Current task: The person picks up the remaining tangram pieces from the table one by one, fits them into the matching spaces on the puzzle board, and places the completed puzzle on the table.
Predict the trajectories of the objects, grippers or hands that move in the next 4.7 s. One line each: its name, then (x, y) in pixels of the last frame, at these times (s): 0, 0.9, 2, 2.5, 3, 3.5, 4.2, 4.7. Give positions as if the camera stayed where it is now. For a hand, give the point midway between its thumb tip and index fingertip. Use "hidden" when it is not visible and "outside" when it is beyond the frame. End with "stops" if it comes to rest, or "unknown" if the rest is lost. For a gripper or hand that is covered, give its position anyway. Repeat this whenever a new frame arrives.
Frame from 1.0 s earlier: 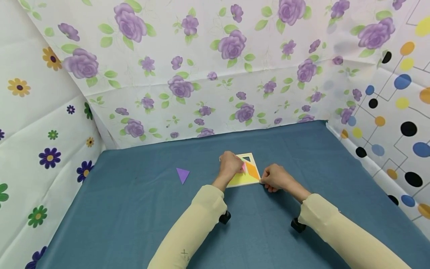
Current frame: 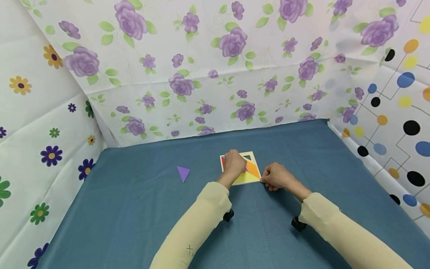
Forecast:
left hand: (240, 165) (237, 164) (236, 163) (235, 163) (230, 161) (222, 162) (213, 161) (200, 164)

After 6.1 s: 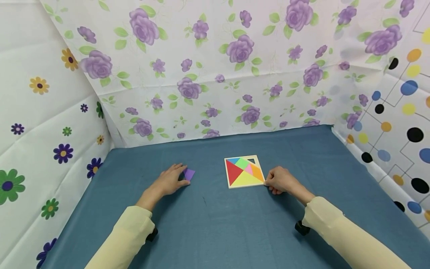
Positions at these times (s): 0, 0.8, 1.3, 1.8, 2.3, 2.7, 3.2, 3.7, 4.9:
purple triangle tangram piece: (189, 174) (189, 174) (189, 174) (190, 172) (187, 172) (185, 171) (186, 175) (189, 176) (228, 159)
left hand: (186, 173) (188, 175) (192, 176) (192, 176) (190, 175) (189, 174) (185, 172) (187, 171) (224, 156)

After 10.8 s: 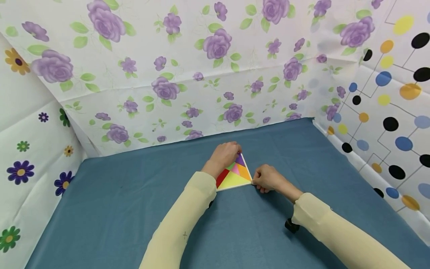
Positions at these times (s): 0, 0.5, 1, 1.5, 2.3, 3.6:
left hand: (237, 153) (237, 154) (237, 154) (237, 155) (232, 155) (204, 164)

